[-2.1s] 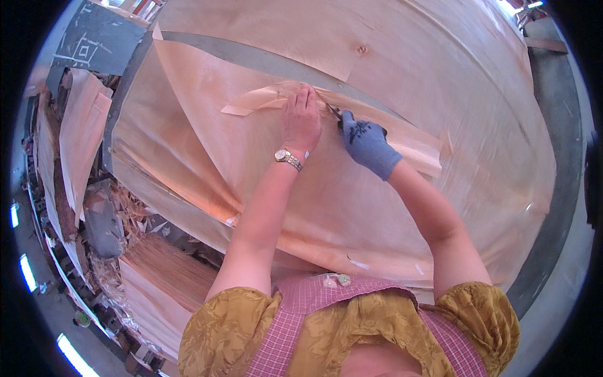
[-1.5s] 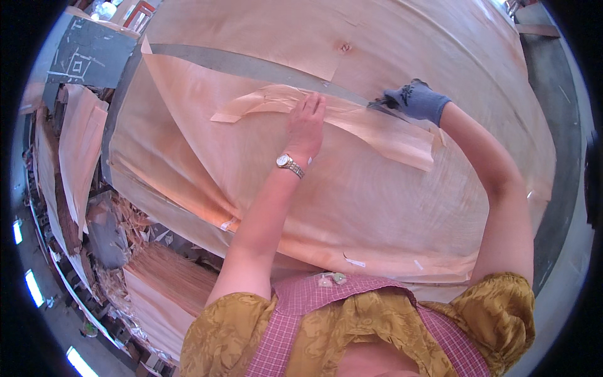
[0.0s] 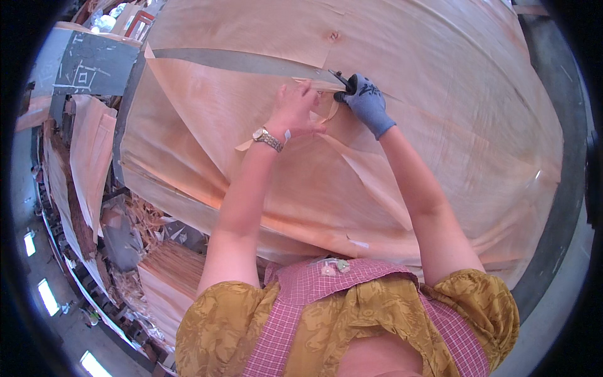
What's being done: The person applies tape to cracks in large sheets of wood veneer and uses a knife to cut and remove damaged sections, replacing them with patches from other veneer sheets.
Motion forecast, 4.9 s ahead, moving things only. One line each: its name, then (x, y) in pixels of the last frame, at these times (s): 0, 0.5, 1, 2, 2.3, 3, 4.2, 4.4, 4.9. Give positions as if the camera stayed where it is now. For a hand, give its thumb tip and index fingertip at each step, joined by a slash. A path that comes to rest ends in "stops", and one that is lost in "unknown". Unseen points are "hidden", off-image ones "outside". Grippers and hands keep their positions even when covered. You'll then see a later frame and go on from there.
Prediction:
utility knife: (343, 81) (343, 80) (340, 79) (340, 80) (346, 76) (327, 121) (337, 93) (335, 92) (380, 187)
curled veneer offcut: (325, 139) (313, 140) (317, 144) (317, 144) (317, 144) (317, 144) (317, 144) (317, 144) (319, 151)
short white tape piece: (287, 135) (279, 143) (302, 139) (300, 161) (294, 151) (298, 137) hidden hidden (314, 96)
left hand: (318, 116)/(314, 102) (318, 129)/(305, 119) (318, 114)/(312, 112) (323, 118)/(317, 96) (318, 109)/(315, 93) (308, 77)/(299, 72) (315, 95)/(310, 91) (316, 92)/(310, 90) (297, 123)/(297, 91)
right hand: (337, 97)/(350, 87) (336, 97)/(348, 88) (335, 97)/(347, 88) (333, 86)/(348, 86) (337, 83)/(350, 88) (314, 138)/(312, 138) (320, 97)/(318, 103) (321, 100)/(319, 105) (372, 198)/(390, 181)

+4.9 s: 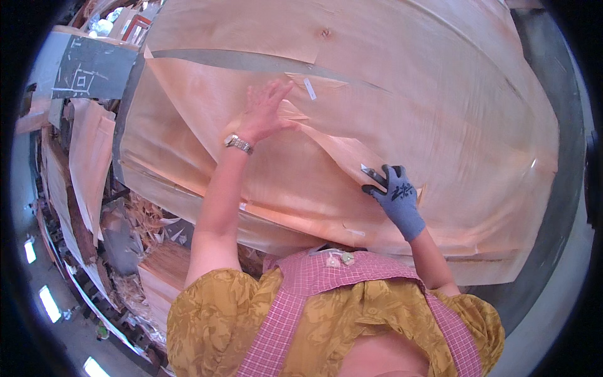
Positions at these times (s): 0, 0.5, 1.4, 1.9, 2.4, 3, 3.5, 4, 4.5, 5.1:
utility knife: (375, 175) (382, 170) (356, 21) (315, 34) (368, 30) (362, 50) (360, 38) (352, 21) (363, 15) (406, 78)
curled veneer offcut: (313, 133) (305, 124) (303, 15) (277, 9) (293, 25) (293, 22) (299, 20) (290, 15) (147, 204) hidden
left hand: (293, 115)/(292, 85) (263, 112)/(259, 107) (309, 35)/(306, 31) (302, 28)/(303, 25) (321, 35)/(304, 23) (320, 36)/(308, 20) (318, 34)/(304, 14) (299, 31)/(298, 22) (137, 239)/(129, 237) (82, 181)/(87, 182)
right hand: (368, 186)/(384, 169) (385, 177)/(393, 170) (357, 30)/(363, 25) (325, 43)/(328, 38) (375, 33)/(376, 31) (374, 59)/(374, 53) (367, 49)/(371, 47) (345, 22)/(344, 30) (352, 16)/(354, 30) (392, 81)/(389, 94)

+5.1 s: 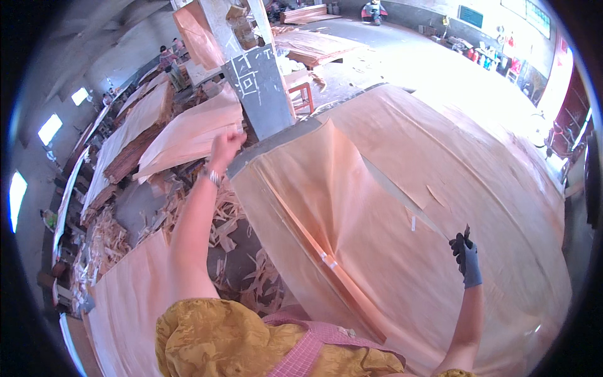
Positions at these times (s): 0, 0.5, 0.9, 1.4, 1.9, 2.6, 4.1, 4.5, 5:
utility knife: (466, 235) (402, 166) (248, 52) (239, 70) (274, 82) (416, 216) (450, 227) stops
white perforated tape strip: hidden (246, 41) (239, 62) (229, 62) (267, 73) (405, 206) (441, 219) stops
left hand: (240, 136)/(237, 140) (246, 51)/(249, 52) (241, 77)/(245, 79) (231, 105)/(240, 105) (261, 56)/(278, 57) (414, 195)/(409, 195) (436, 213)/(448, 210) (439, 205)/(451, 203) (435, 208)/(444, 210)
right hand: (458, 234)/(452, 243) (390, 167)/(386, 180) (243, 58)/(251, 57) (230, 71)/(233, 69) (270, 86)/(277, 83) (406, 208)/(407, 208) (442, 223)/(438, 225) stops

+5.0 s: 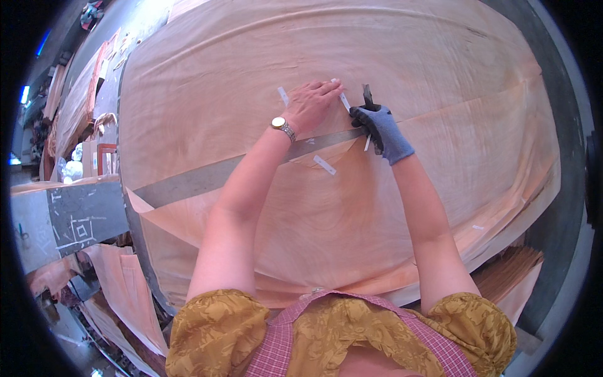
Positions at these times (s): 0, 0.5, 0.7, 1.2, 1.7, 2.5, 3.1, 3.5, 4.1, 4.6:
utility knife: (368, 99) (378, 130) (377, 147) (363, 117) (330, 96) (340, 121) (338, 97) (312, 46) (414, 229) (373, 330)
white perforated tape strip: (346, 103) (356, 135) (361, 158) (346, 128) (311, 104) (319, 131) hidden hidden hidden hidden
left hand: (329, 100)/(341, 88) (330, 104)/(338, 92) (346, 157)/(357, 143) (324, 145)/(332, 129) (288, 104)/(300, 91) (316, 118)/(313, 106) (318, 121)/(311, 101) (320, 124)/(317, 102) (240, 166)/(213, 135) (226, 295)/(212, 280)
right hand: (354, 108)/(353, 113) (365, 139)/(363, 143) (364, 156)/(361, 160) (355, 131)/(354, 128) (314, 99)/(317, 100) (320, 128)/(320, 132) (329, 113)/(332, 117) (303, 61)/(316, 59) (402, 231)/(401, 233) (366, 329)/(364, 326)

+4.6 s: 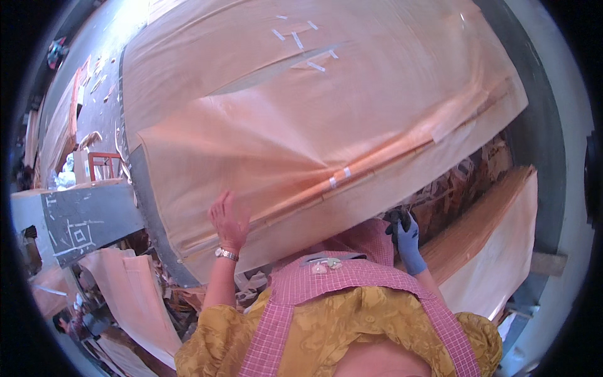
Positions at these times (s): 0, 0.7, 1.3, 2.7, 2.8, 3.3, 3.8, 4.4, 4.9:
utility knife: (403, 217) (302, 289) hidden hidden hidden (147, 274) (159, 283) (177, 257) (191, 294)
large veneer sheet: (330, 127) (330, 127) (330, 127) (314, 138) (310, 158) (287, 144) (299, 142) (307, 130) (318, 163)
long thin veneer strip: (330, 194) (307, 192) (279, 265) hidden hidden (175, 222) (186, 259) hidden hidden
left hand: (246, 210)/(230, 193) (233, 232)/(229, 224) (257, 271)/(259, 255) (170, 132)/(174, 123) (157, 151)/(165, 146) (88, 176)/(98, 172) (117, 146)/(124, 145) (149, 144)/(154, 143) (175, 182)/(179, 179)
right hand: (395, 217)/(392, 216) (295, 289)/(292, 285) (245, 295)/(234, 276) unknown

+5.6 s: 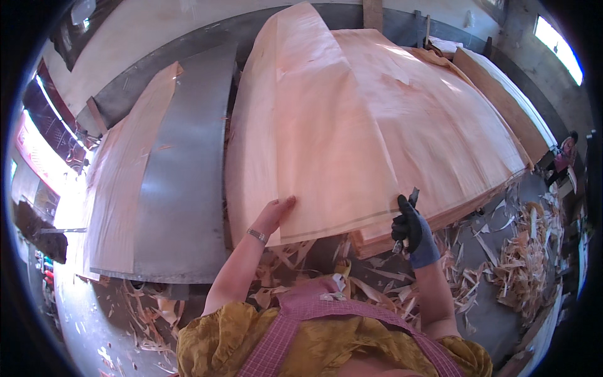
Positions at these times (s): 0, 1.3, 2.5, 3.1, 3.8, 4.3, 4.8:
utility knife: (413, 201) (495, 155) (488, 172) (494, 174) (491, 182) stops
large veneer sheet: (306, 132) (409, 110) (411, 121) (413, 128) (405, 155) (412, 166) (416, 170)
left hand: (292, 197)/(297, 203) (371, 196)/(367, 197) (361, 215)/(356, 216) (370, 227)/(365, 223) (357, 237)/(356, 242) (360, 239)/(360, 242) (355, 243)/(352, 247)
right hand: (403, 199)/(406, 213) (490, 155)/(490, 160) (484, 173)/(487, 179) (490, 173)/(492, 180) (487, 182)/(487, 183) stops

